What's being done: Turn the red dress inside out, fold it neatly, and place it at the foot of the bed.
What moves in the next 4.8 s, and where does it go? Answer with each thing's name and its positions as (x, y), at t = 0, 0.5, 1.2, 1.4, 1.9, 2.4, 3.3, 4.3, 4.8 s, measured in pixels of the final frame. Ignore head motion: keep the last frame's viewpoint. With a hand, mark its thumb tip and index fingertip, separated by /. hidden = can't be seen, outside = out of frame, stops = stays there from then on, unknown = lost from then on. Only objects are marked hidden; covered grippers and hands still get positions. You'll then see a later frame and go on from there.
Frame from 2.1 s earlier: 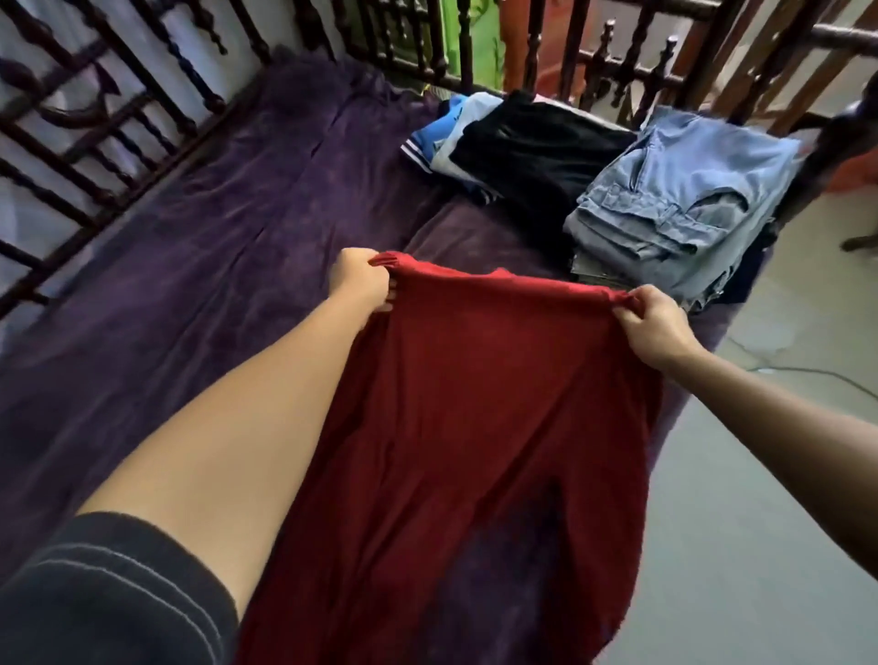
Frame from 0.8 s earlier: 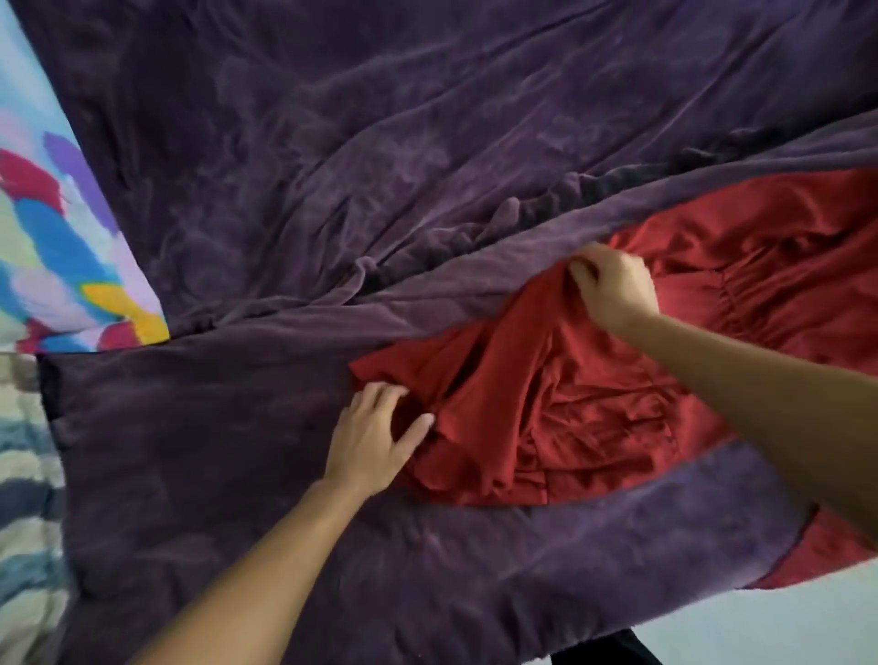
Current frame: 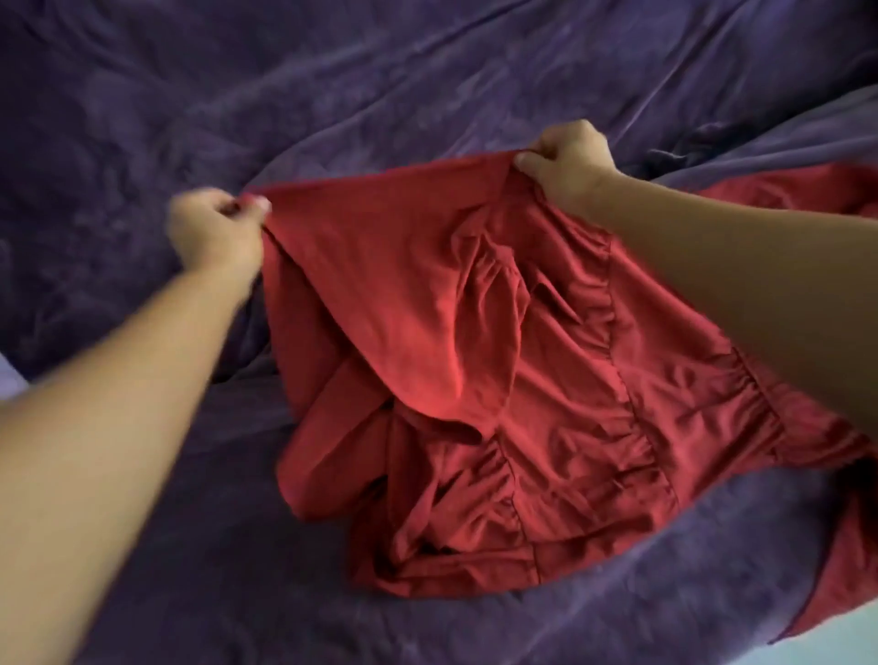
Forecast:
red dress: (590, 363) (620, 336) (695, 427) (708, 476) (758, 503) (614, 425) (654, 403) (694, 404) (806, 417)
left hand: (265, 203)/(260, 223) (358, 379)/(322, 391) (430, 648)/(400, 618) outside outside (353, 424)/(330, 391) (395, 403)/(406, 376) outside/(810, 564) (806, 612)/(828, 608)
right hand: (524, 153)/(530, 162) (553, 391)/(556, 373) (662, 570)/(637, 535) outside (680, 632)/(664, 606) (581, 344)/(577, 317) (547, 422)/(526, 397) outside outside

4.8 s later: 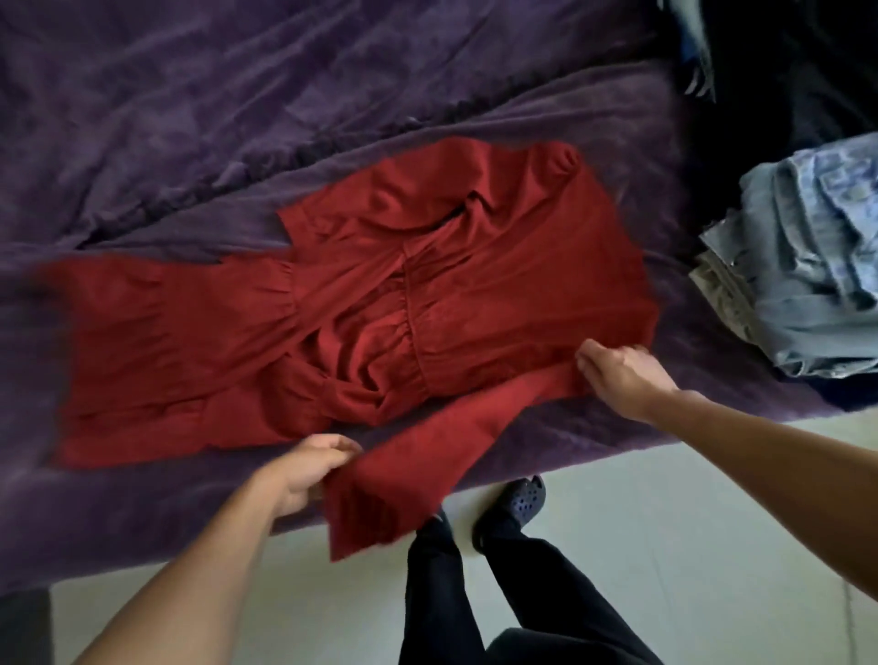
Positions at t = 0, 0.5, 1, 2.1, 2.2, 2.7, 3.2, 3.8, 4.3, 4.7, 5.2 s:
red dress: (391, 315) (353, 297) (350, 290) (381, 274) (376, 286) (390, 313) (328, 316) (232, 345) (270, 337) (232, 333) (137, 362)
left hand: (356, 465)/(362, 461) (335, 358)/(308, 350) (267, 309)/(277, 330) (323, 229)/(321, 211) (310, 292)/(316, 263) (404, 329)/(403, 298) (336, 335)/(337, 309) (214, 381)/(220, 355) (346, 351)/(350, 313) (280, 316)/(285, 303) (44, 361)/(60, 356)
right hand: (582, 360)/(584, 360) (510, 309)/(524, 273) (524, 304)/(544, 276) (540, 156)/(540, 154) (565, 202)/(557, 202) (586, 249)/(634, 227) (541, 247)/(549, 247) (340, 317)/(337, 300) (420, 307)/(465, 284) (375, 296)/(386, 282) (142, 372)/(161, 325)

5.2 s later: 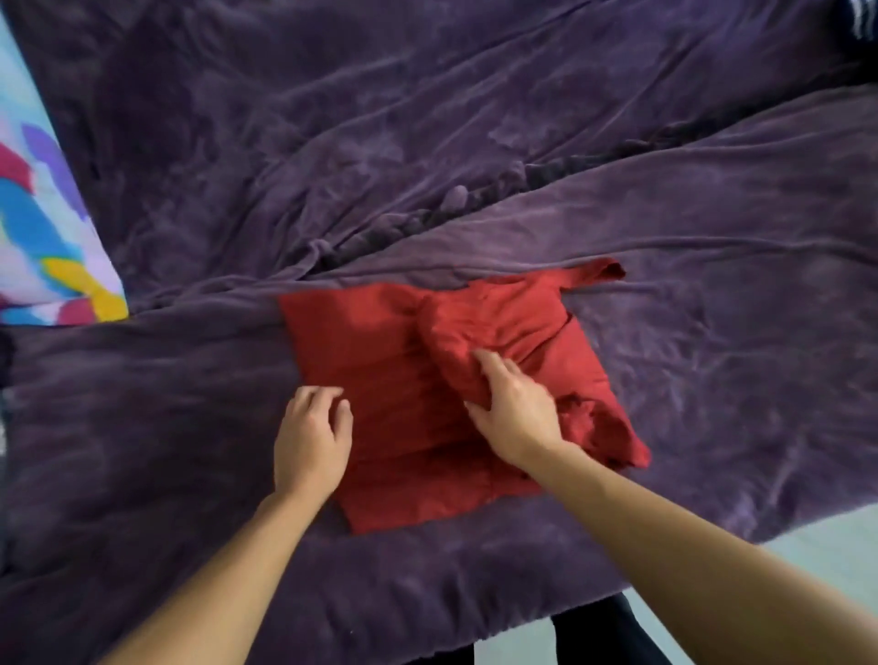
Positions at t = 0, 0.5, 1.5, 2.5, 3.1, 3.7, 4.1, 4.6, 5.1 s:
red dress: (453, 398) (445, 389) (340, 423) (337, 421) (341, 442) (740, 432) outside outside outside
left hand: (343, 402)/(340, 397) (461, 416)/(465, 377) (311, 335)/(314, 313) (328, 346)/(322, 303) (365, 389)/(397, 345) (730, 383)/(727, 305) outside outside outside
right hand: (465, 409)/(473, 354) (542, 370)/(567, 358) (436, 376)/(437, 358) (365, 510)/(363, 494) (379, 472)/(416, 457) (840, 493)/(866, 440) outside outside outside

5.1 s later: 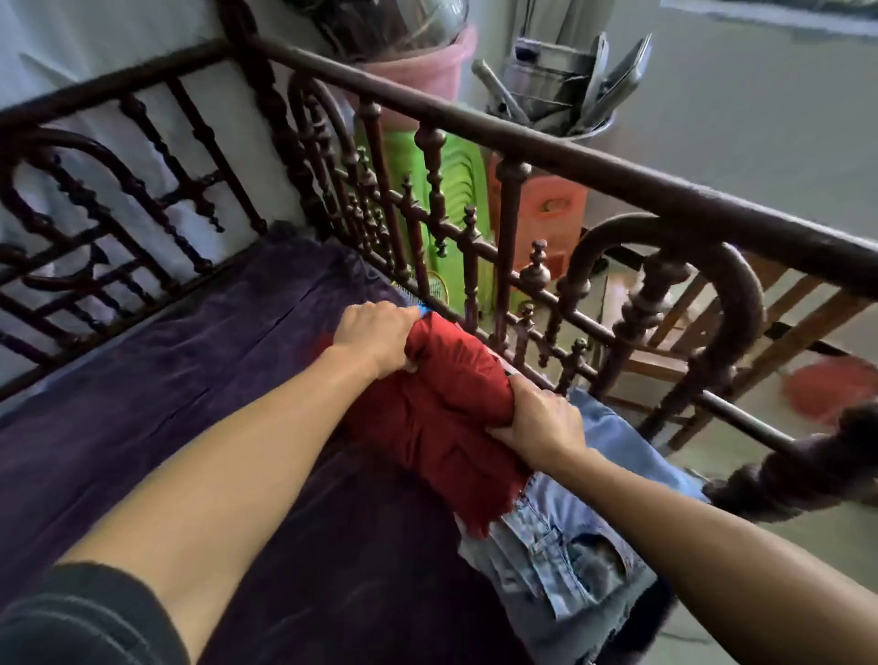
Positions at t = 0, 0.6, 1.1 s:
red dress: (439, 411) (474, 384) (474, 393)
left hand: (418, 364)/(409, 319) (472, 380)/(466, 349) (480, 390)/(467, 365)
right hand: (489, 422)/(507, 384) (511, 384)/(515, 354) (510, 427)/(510, 401)

